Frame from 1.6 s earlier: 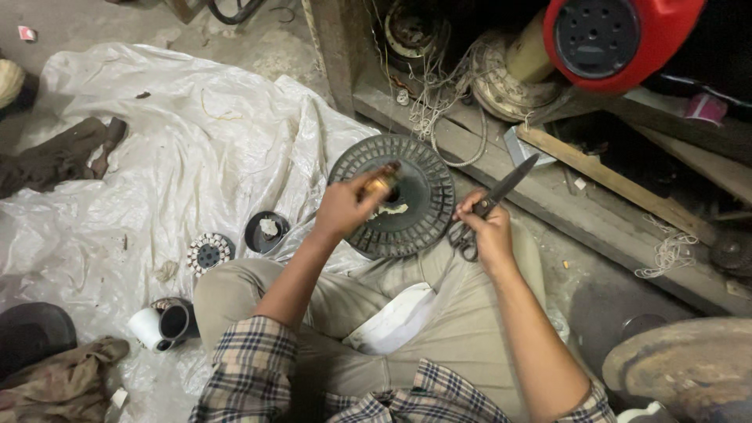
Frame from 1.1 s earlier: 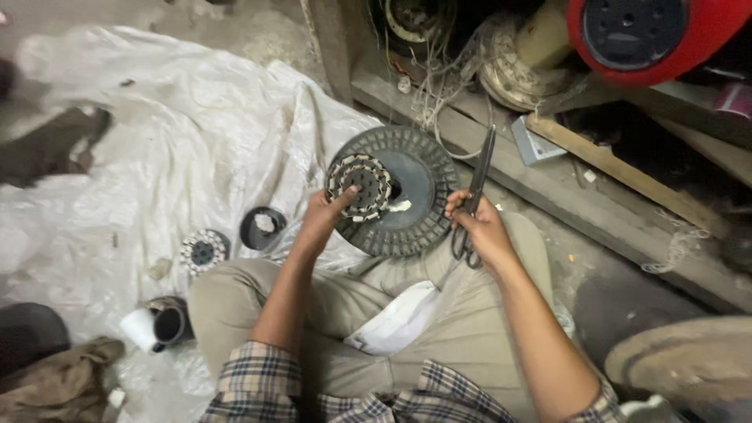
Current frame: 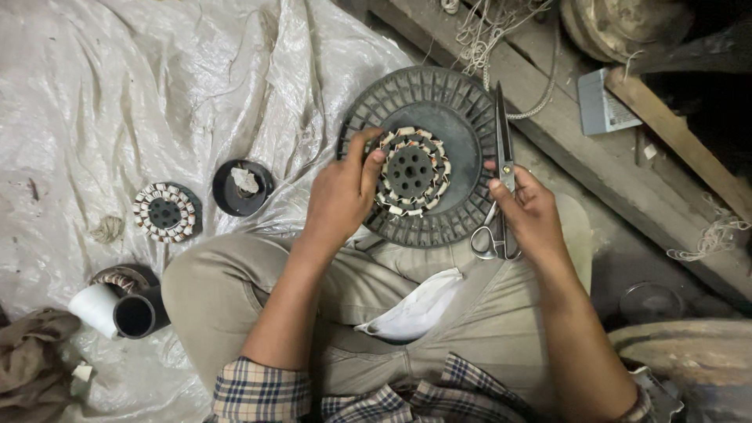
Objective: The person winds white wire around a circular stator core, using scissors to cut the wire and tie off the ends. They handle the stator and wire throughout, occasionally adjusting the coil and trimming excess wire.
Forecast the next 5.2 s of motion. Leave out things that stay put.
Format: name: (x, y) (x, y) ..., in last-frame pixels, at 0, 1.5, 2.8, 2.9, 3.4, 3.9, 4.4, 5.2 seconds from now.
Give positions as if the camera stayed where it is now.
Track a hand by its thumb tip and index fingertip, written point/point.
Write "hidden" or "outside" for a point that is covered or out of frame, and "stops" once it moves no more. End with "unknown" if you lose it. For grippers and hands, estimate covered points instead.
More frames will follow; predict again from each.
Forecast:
wound stator core with cream insulation: (409, 172) (402, 144) (412, 168) (416, 171) (420, 178) stops
large metal scissors: (505, 179) (489, 162) (495, 184) (497, 186) (497, 192) (504, 194) (381, 255) (46, 332)
left hand: (378, 154)/(376, 134) (403, 198)/(400, 194) (414, 223)/(412, 212) (414, 225)/(409, 213) (408, 229)/(414, 221) (424, 272)/(414, 262) (376, 267)/(381, 248) (93, 327)/(62, 317)
right hand: (491, 183)/(486, 167) (479, 186)/(476, 167) (478, 190)/(475, 170) (480, 190)/(476, 170) (479, 193)/(473, 175) (484, 195)/(480, 179) (505, 197)/(490, 171) (477, 194)/(468, 181)

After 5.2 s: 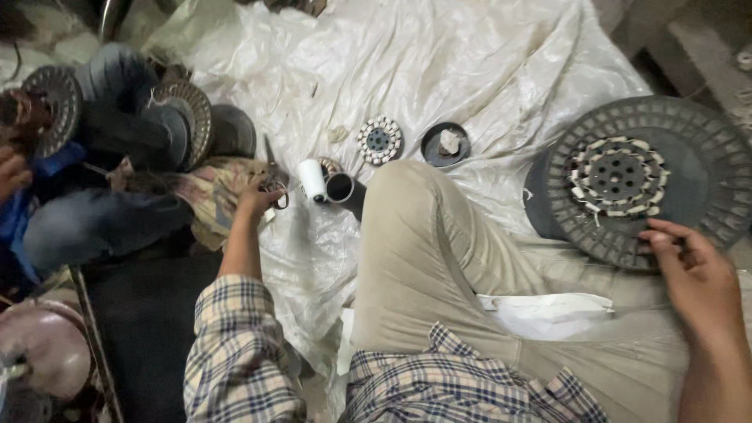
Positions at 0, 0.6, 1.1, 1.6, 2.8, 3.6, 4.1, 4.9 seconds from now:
large metal scissors: (271, 170) (286, 131) (337, 135) (337, 135) (337, 135) (315, 142) (310, 102) (599, 281)
left hand: (286, 188)/(275, 171) (263, 135)/(257, 132) (343, 163)/(344, 148) (570, 289)/(601, 269) (503, 160)/(496, 163) (317, 145)/(318, 136) (318, 109)/(307, 99) (621, 244)/(597, 225)
right hand: (656, 238)/(649, 227) (655, 237)/(649, 226) (642, 243)/(635, 233) (574, 249)/(581, 223) (584, 255)/(590, 237) (635, 244)/(624, 245) (626, 251)/(615, 246) (561, 326)/(572, 298)

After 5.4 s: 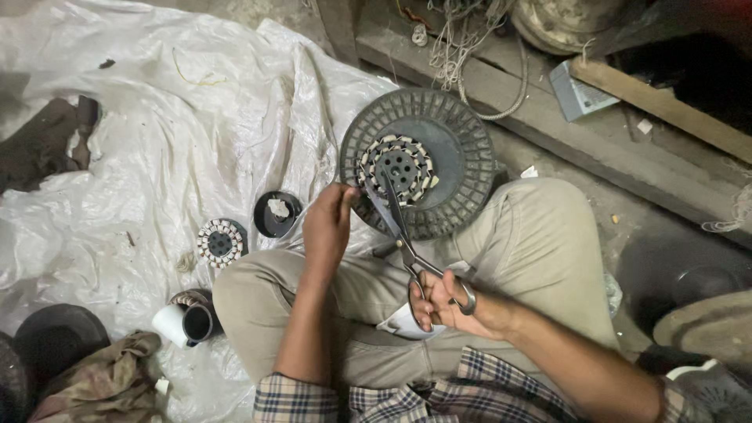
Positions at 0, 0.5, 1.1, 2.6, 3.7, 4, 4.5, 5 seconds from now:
large metal scissors: (407, 246) (404, 243) (402, 241) (469, 196) hidden hidden (208, 346) (211, 349)
left hand: (355, 191)/(350, 196) (354, 184)/(355, 184) (353, 183)/(367, 187) (333, 178)/(345, 182) (153, 313)/(182, 299) (56, 381)/(78, 365) (173, 360)/(172, 358) (234, 341)/(238, 334)
right hand: (454, 272)/(419, 300) (446, 257)/(421, 289) (435, 260)/(420, 284) (453, 236)/(457, 232) (409, 286)/(401, 278) (420, 263)/(412, 258) (436, 249)/(429, 244) (435, 248)/(427, 242)

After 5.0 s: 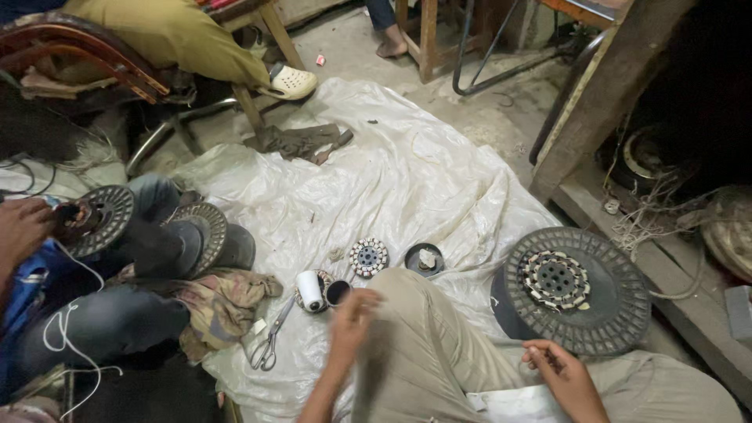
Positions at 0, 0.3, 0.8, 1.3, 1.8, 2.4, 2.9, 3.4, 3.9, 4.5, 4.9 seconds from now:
left hand: (374, 303)/(378, 301) (536, 359)/(538, 355) (536, 363)/(532, 364) (532, 355)/(535, 359) (534, 350)/(535, 355) (528, 349)/(522, 347) (531, 352)/(535, 352) (531, 350)/(534, 349) (527, 344)/(529, 345) (518, 337)/(524, 339) (523, 335)/(528, 332)
right hand: (534, 354)/(527, 347) (541, 356)/(536, 339) (554, 374)/(550, 363) (545, 369)/(543, 347) (548, 357)/(549, 341) (550, 359)/(548, 351) (549, 360)/(548, 348) (558, 360)/(555, 349) (548, 353)/(544, 338) (554, 342)/(552, 329) (552, 337)/(548, 323)

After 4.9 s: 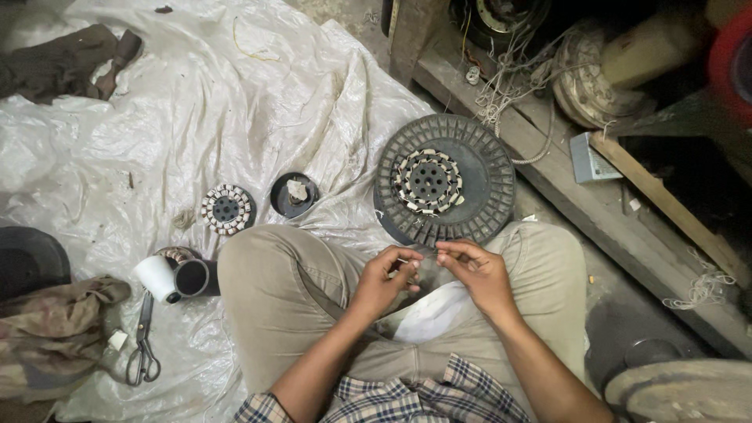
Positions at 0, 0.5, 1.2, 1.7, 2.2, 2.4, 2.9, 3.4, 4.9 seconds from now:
left hand: (416, 266)/(421, 260) (416, 266)/(420, 261) (417, 267)/(423, 261) (418, 268)/(421, 261) (413, 270)/(413, 265) (410, 271)/(408, 265) (413, 272)/(407, 266) (412, 268)/(405, 263) (423, 275)/(426, 266)
right hand: (442, 260)/(437, 247) (443, 260)/(437, 247) (443, 263)/(438, 249) (442, 265)/(438, 251) (437, 270)/(433, 258) (433, 274)/(430, 265) (431, 274)/(429, 265) (432, 272)/(429, 263) (447, 265)/(443, 271)

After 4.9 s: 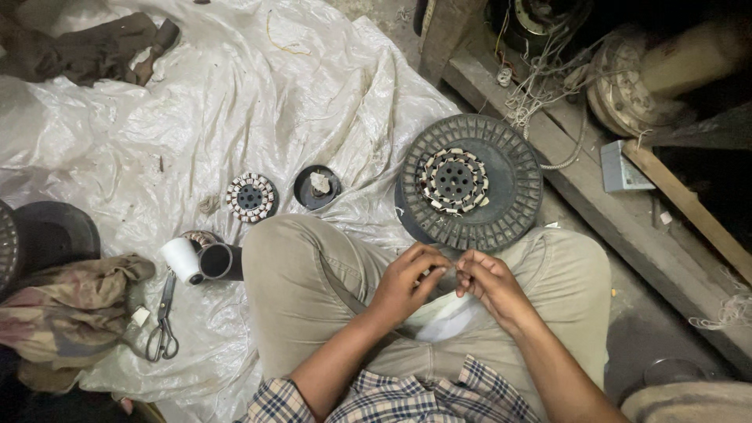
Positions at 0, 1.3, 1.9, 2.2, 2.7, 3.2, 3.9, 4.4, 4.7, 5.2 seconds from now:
left hand: (443, 272)/(446, 263) (440, 271)/(437, 268) (443, 273)/(439, 264) (445, 272)/(446, 263) (442, 270)/(443, 264) (436, 266)/(439, 262) (449, 266)/(450, 266) (458, 271)/(461, 283) (465, 268)/(467, 271) (457, 274)/(452, 265)
right hand: (465, 264)/(461, 270) (455, 276)/(463, 272) (459, 274)/(461, 266) (456, 274)/(457, 267) (450, 277)/(454, 269) (448, 279)/(457, 276) (460, 274)/(462, 262) (456, 284)/(461, 282) (472, 276)/(481, 274) (475, 269)/(484, 268)

